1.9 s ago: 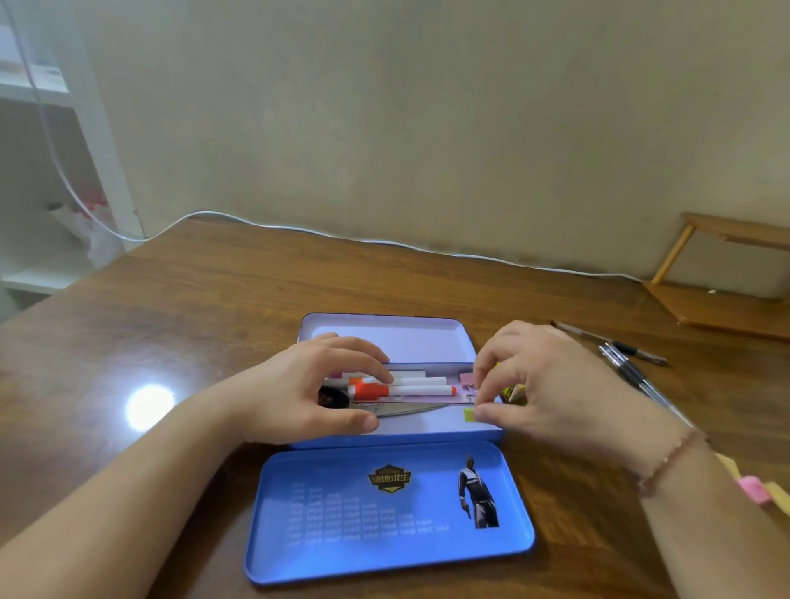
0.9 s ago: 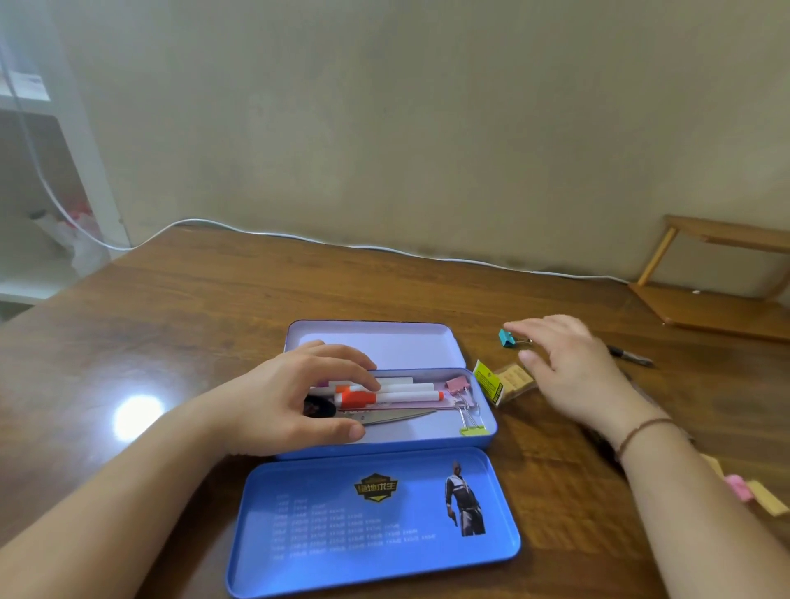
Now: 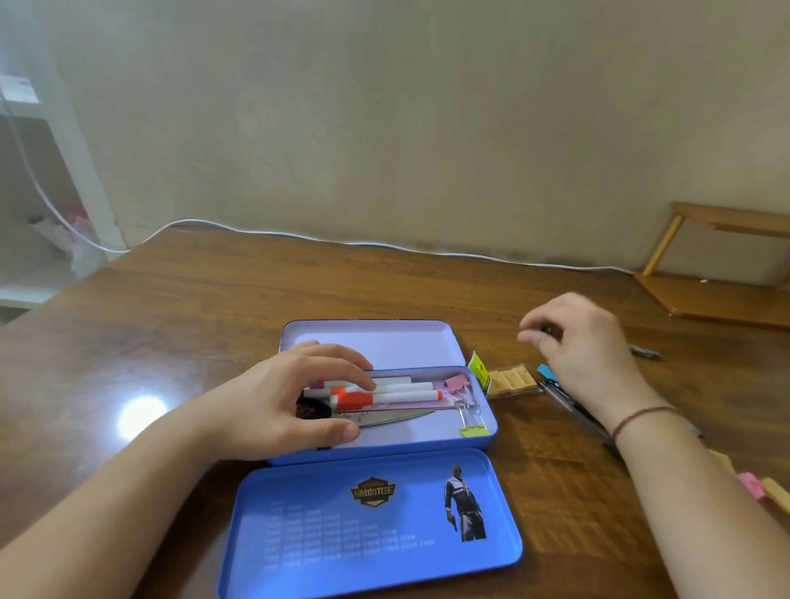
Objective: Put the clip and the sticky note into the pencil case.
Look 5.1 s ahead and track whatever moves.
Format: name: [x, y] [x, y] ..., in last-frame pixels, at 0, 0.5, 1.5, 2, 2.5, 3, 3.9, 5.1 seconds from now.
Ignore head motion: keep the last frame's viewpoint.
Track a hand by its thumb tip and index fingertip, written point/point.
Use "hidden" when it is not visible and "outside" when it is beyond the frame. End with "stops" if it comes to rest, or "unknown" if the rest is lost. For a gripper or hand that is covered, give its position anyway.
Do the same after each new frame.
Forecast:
teal binder clip: [547, 330] [453, 401] [447, 400] stops
blue binder clip: [546, 372] hidden hidden [545, 372] [512, 386] [472, 404] hidden [470, 388]
left hand: [359, 429]/[378, 389] [358, 430]/[377, 390] [358, 431]/[380, 398] [359, 432]/[377, 411] [359, 431]/[375, 411] [356, 430]/[375, 409] [357, 439]/[380, 405] [369, 395]/[376, 365]
right hand: [521, 332]/[519, 326] [446, 371]/[463, 382] [483, 346]/[477, 344] [544, 366]/[530, 359] [555, 359]/[543, 347] [463, 382]/[452, 386] [436, 396]/[444, 389] [508, 391]/[504, 374]

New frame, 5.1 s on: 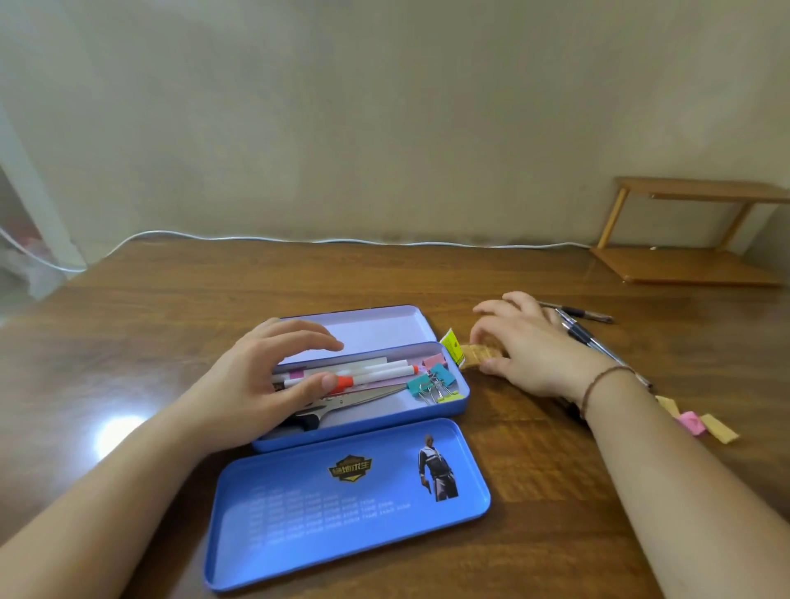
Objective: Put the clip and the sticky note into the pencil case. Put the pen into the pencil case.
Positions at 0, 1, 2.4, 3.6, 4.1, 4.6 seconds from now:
pack of sticky notes: [472, 353] [369, 403] [379, 370] stops
blue metal tray: [347, 500] [347, 500] [349, 497] [502, 453] [516, 453] [533, 445]
black gel pen: [565, 401] [565, 401] [536, 397] [503, 407] [515, 407] [513, 405]
left hand: [337, 377]/[344, 350] [330, 376]/[339, 351] [360, 436]/[338, 434] [485, 426]/[497, 402] [488, 419]/[520, 409] [480, 417]/[517, 416]
right hand: [475, 364]/[470, 349] [397, 397]/[379, 408] [548, 413]/[560, 416] [508, 397]/[507, 380] [600, 345]/[613, 351] [588, 339]/[595, 345]

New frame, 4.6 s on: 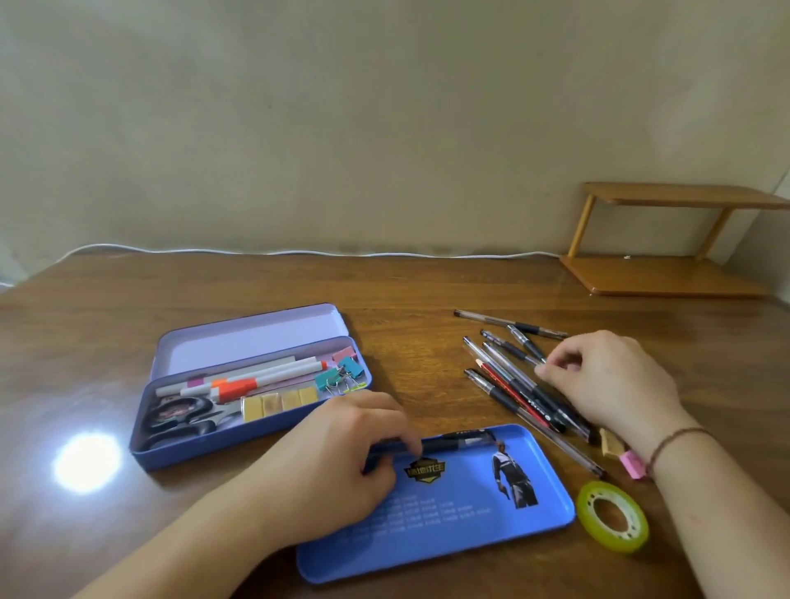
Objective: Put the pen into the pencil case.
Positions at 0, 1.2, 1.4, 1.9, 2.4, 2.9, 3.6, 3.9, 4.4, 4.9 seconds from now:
black gel pen: [426, 443] hidden hidden [408, 438] [412, 435] [415, 431] [408, 436] stops
black gel pen: [546, 363] [431, 454] [440, 453] [457, 456] [395, 452] [415, 443] [402, 451] stops
black gel pen: [525, 358] [525, 358] [525, 358] [525, 358] [525, 358] [551, 363] [465, 369] [410, 409] [432, 437] [412, 444]
left hand: [386, 458]/[427, 458] [363, 416]/[390, 407] [372, 434]/[390, 425] [378, 443]/[392, 444] [390, 459]/[394, 450] [392, 449]/[412, 440] [398, 395]/[408, 393] [402, 403]/[409, 396] [401, 434]/[398, 441] [386, 467]/[394, 456]
right hand: [531, 362]/[540, 368] [460, 452]/[451, 449] [469, 452]/[465, 450] [491, 438]/[488, 444] [407, 450]/[411, 435] [555, 365]/[560, 370] [469, 371]/[448, 347] [416, 417]/[414, 407] [462, 432]/[450, 424] [431, 446]/[435, 430]

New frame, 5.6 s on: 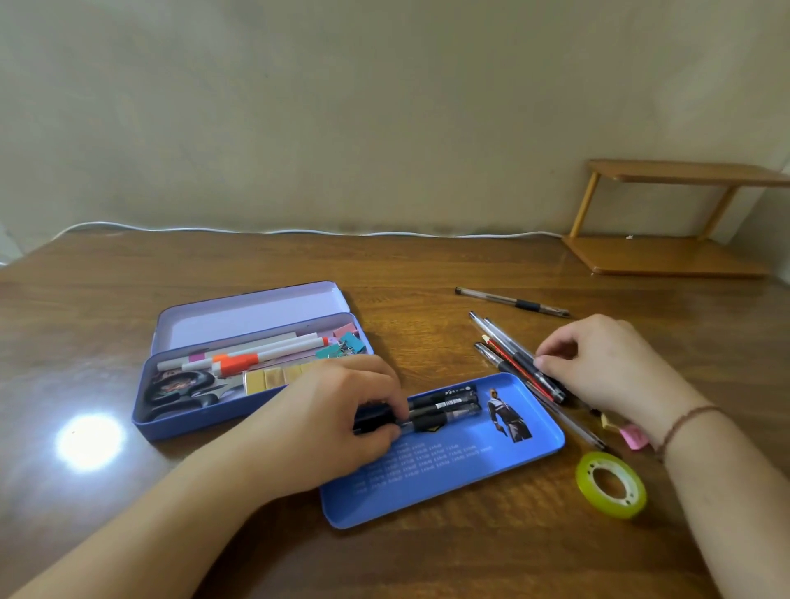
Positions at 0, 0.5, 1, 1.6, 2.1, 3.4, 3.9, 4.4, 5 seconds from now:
black gel pen: [533, 363] [534, 292] [434, 372] [418, 438] [417, 433] [398, 459] [423, 450] [415, 435] [420, 434]
black gel pen: [517, 356] [517, 356] [517, 356] [517, 356] [517, 356] [439, 412] [468, 463] [435, 443] [433, 443]
left hand: [401, 431]/[414, 423] [391, 357]/[399, 336] [397, 394]/[414, 385] [399, 451]/[397, 435] [392, 445]/[391, 433] [355, 341]/[382, 340] [410, 468]/[417, 441] [387, 426]/[406, 424] [401, 462]/[403, 440]
right hand: [533, 355]/[530, 356] [515, 307]/[537, 248] [454, 361]/[452, 350] [461, 380]/[480, 386] [460, 396]/[476, 407] [483, 433]/[489, 423] [502, 449]/[499, 438] [472, 431]/[470, 426] [511, 322]/[511, 294]

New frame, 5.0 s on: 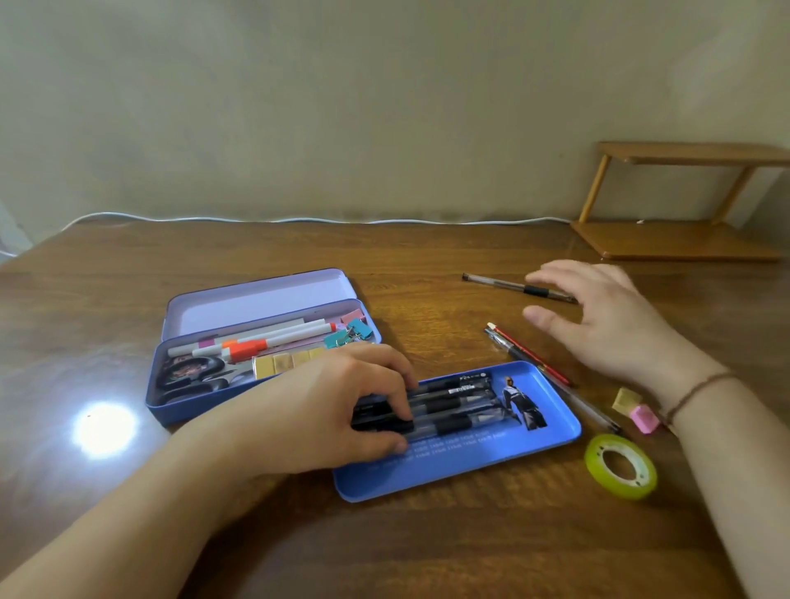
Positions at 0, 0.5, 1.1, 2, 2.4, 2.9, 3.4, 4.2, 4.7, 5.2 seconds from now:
black gel pen: [442, 426] [445, 426] [427, 432] stops
black gel pen: [521, 288] [545, 303] [433, 321] [422, 445] [414, 446] [426, 440] stops
black gel pen: [553, 380] [553, 380] [553, 380] [553, 380] [553, 380] [553, 380] [546, 365] [383, 421] [452, 417] [441, 438]
left hand: [410, 445]/[411, 423] [420, 431]/[428, 400] [427, 366]/[437, 351] [373, 395]/[381, 388] [382, 410]/[386, 400] [428, 465]/[447, 380] [425, 496]/[449, 373] [429, 368]/[422, 420] [418, 443]/[421, 426] [418, 450]/[428, 429]
right hand: [519, 306]/[519, 279] [567, 311]/[558, 286] [430, 333]/[460, 253] [462, 428]/[448, 418] [447, 439]/[443, 419] [521, 351]/[531, 348] [551, 375]/[563, 381] [462, 356]/[444, 335] [493, 424]/[470, 397] [485, 439]/[483, 420]

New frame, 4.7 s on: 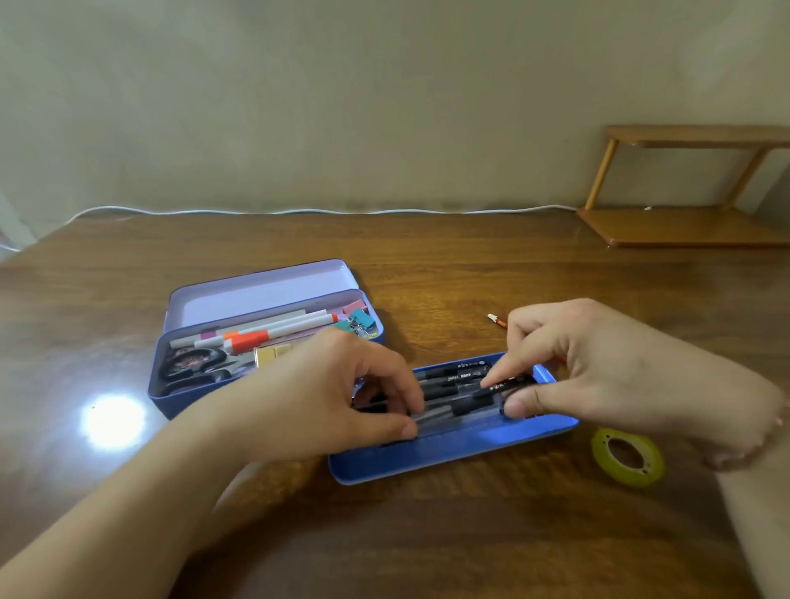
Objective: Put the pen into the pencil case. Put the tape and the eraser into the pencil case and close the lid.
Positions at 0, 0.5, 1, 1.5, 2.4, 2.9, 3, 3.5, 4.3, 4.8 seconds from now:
black gel pen: [454, 406] [443, 427] [442, 436] [440, 445] stops
red pencil: [499, 321] [499, 321] [499, 321] [499, 321] [499, 321] [424, 428] [414, 446] [447, 463] stops
yellow-green tape roll: [627, 456] [627, 456] [627, 456] [627, 456] [627, 456] [627, 456] [627, 456] [627, 456] [514, 390] [518, 391]
left hand: [420, 433]/[423, 415] [421, 439]/[430, 419] [429, 442]/[444, 383] [424, 442]/[440, 389] [433, 475]/[453, 367] [380, 347]/[415, 321] [398, 363]/[423, 328] [440, 473]/[455, 354] [427, 494]/[461, 367] [427, 498]/[462, 372]
right hand: [497, 413]/[472, 386] [488, 428]/[486, 410] [483, 396]/[477, 371] [474, 395]/[450, 352] [555, 348]/[568, 338] [452, 430]/[445, 418] [438, 442]/[429, 421] [606, 453]/[559, 361] [525, 408]/[498, 355] [646, 375]/[615, 364]

